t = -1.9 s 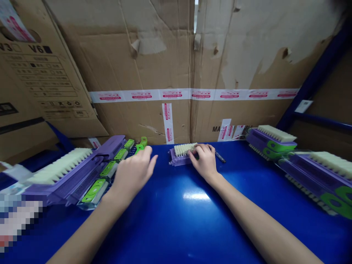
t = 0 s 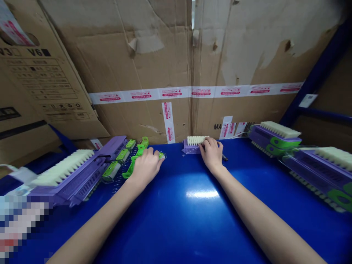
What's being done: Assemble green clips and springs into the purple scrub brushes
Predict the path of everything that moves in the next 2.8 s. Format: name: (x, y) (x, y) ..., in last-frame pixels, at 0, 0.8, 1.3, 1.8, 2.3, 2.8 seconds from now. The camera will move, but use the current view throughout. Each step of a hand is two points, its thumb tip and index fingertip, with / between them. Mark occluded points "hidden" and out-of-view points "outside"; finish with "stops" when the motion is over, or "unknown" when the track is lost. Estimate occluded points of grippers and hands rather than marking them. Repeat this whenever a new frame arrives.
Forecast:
flat green clip: (160, 155) (159, 151) (170, 154) (181, 158) (188, 155) (187, 152)
metal coil spring: hidden (180, 152) (180, 152) (189, 149) (198, 146) (208, 143)
left hand: (162, 158)/(156, 157) (158, 151)/(161, 149) (173, 151)/(175, 144) (181, 154)/(177, 151) (190, 152)/(185, 151) (191, 153)/(189, 150)
right hand: (202, 143)/(202, 145) (193, 152)/(196, 151) (196, 155)/(190, 150) (188, 150)/(190, 149) (195, 142)/(192, 149) (192, 146)/(192, 148)

